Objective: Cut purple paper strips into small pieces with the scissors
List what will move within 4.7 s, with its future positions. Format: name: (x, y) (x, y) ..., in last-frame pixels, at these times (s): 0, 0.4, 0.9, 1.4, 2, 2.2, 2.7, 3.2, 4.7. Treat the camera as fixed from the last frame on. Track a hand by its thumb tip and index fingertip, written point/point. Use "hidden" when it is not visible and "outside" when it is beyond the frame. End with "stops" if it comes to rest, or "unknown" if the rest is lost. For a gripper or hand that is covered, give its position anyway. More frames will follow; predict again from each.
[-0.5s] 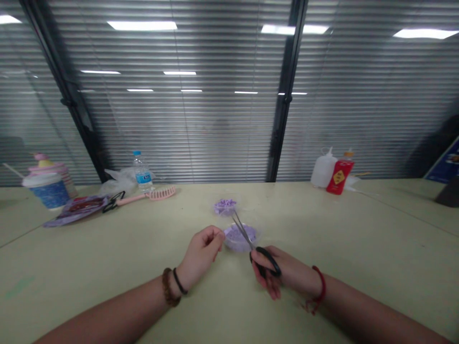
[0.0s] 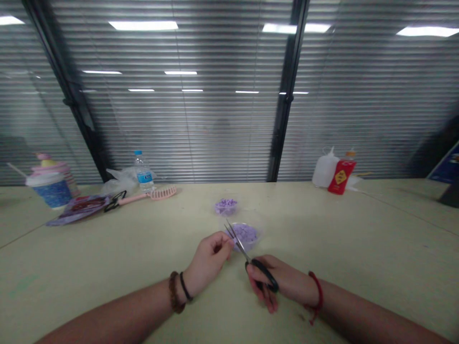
black-handled scissors: (248, 259) (253, 250) (250, 258) (250, 258) (254, 246) (255, 248) (250, 260) (253, 250) (251, 253)
left hand: (234, 240)/(230, 252) (230, 236)/(226, 246) (231, 238)/(228, 246) (234, 241)/(230, 249) (230, 238)/(226, 246) (228, 234)/(225, 244) (232, 242)/(229, 249) stops
right hand: (243, 269)/(255, 292) (248, 256)/(258, 276) (248, 265)/(258, 292) (248, 266)/(258, 290) (247, 253)/(259, 272) (250, 251)/(260, 275) (245, 269)/(259, 294) (250, 252)/(258, 276) (243, 261)/(258, 278)

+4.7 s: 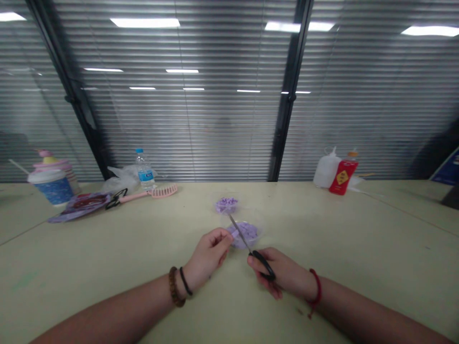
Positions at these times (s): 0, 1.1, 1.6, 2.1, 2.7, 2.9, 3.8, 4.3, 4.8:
right hand: (244, 259)/(258, 276) (244, 265)/(257, 288) (250, 247)/(256, 271) (244, 265)/(257, 285) (245, 264)/(259, 287) (245, 261)/(260, 281) (243, 267)/(259, 286) (250, 251)/(258, 274) (245, 264)/(259, 284)

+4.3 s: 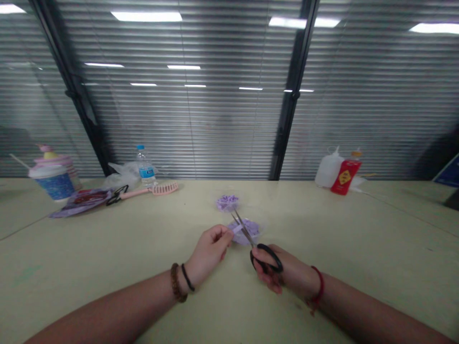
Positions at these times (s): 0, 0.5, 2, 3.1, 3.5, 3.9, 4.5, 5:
black-handled scissors: (254, 247) (253, 252) (255, 243) (248, 256) (249, 256) (252, 243) (251, 254) (249, 251)
purple paper strip: (237, 229) (234, 226) (228, 230) (229, 238) (228, 239) (233, 226) (233, 232) (232, 236)
left hand: (234, 231)/(230, 243) (232, 229)/(230, 238) (227, 227)/(223, 237) (232, 235)/(225, 247) (233, 234)/(226, 247) (229, 227)/(225, 238) (231, 230)/(227, 241) (202, 210)/(205, 209)
right hand: (251, 249)/(259, 272) (246, 261)/(259, 282) (247, 248)/(258, 268) (242, 265)/(252, 288) (243, 267)/(254, 288) (249, 247)/(255, 267) (243, 264)/(254, 284) (245, 259)/(254, 281)

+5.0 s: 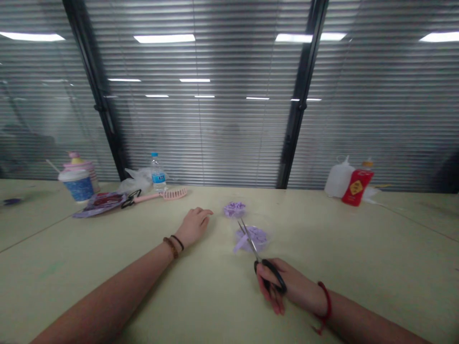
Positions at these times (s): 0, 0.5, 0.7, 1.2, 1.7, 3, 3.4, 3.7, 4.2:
left hand: (211, 217)/(214, 215) (222, 222)/(221, 230) (235, 232)/(235, 241) (240, 238)/(235, 252) (242, 242)/(237, 256) (240, 238)/(236, 248) (240, 238)/(235, 249) (242, 240)/(236, 252) (240, 237)/(238, 249)

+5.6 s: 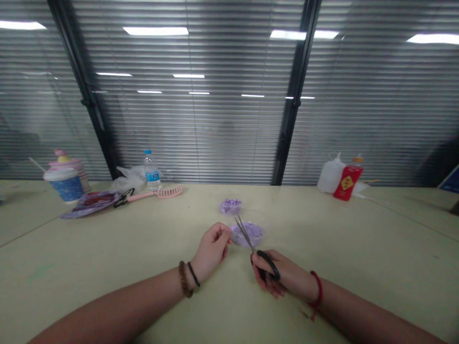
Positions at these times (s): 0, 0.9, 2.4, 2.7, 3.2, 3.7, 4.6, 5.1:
black-handled scissors: (254, 250) (252, 254) (291, 221) (279, 231) (248, 270) (244, 266) stops
purple paper strip: hidden hidden hidden (229, 198) (227, 195) (231, 219) (244, 248) (238, 247)
left hand: (232, 230)/(229, 240) (238, 234)/(235, 243) (234, 198)/(234, 199) (228, 199)/(230, 198) (226, 194)/(231, 192) (234, 214)/(236, 215) (235, 248)/(237, 245) (227, 258)/(228, 254)
right hand: (248, 258)/(260, 281) (246, 264)/(260, 286) (286, 227)/(276, 242) (273, 249)/(269, 254) (268, 292)/(254, 265) (260, 260)/(253, 258) (255, 242)/(256, 246) (246, 261)/(245, 242)

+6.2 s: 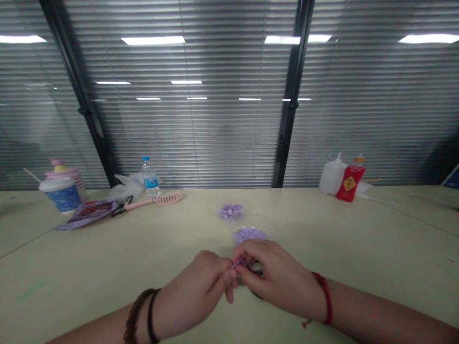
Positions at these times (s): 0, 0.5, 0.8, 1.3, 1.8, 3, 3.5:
black-handled scissors: (248, 274) (248, 274) (248, 274) (248, 274) (248, 274) (294, 234) (272, 242)
purple paper strip: (235, 266) (226, 266) (213, 267) (205, 278) (223, 269) (215, 277) (215, 277)
left hand: (239, 272)/(237, 293) (211, 274)/(206, 305) (195, 278)/(187, 303) (130, 282)/(127, 303) (227, 266)/(220, 290) (228, 234)/(225, 243) (229, 233)/(227, 245)
right hand: (240, 269)/(236, 267) (248, 262)/(245, 264) (248, 258)/(246, 263) (259, 257)/(258, 263) (256, 266)/(254, 271) (295, 260)/(283, 253) (275, 256)/(270, 261)

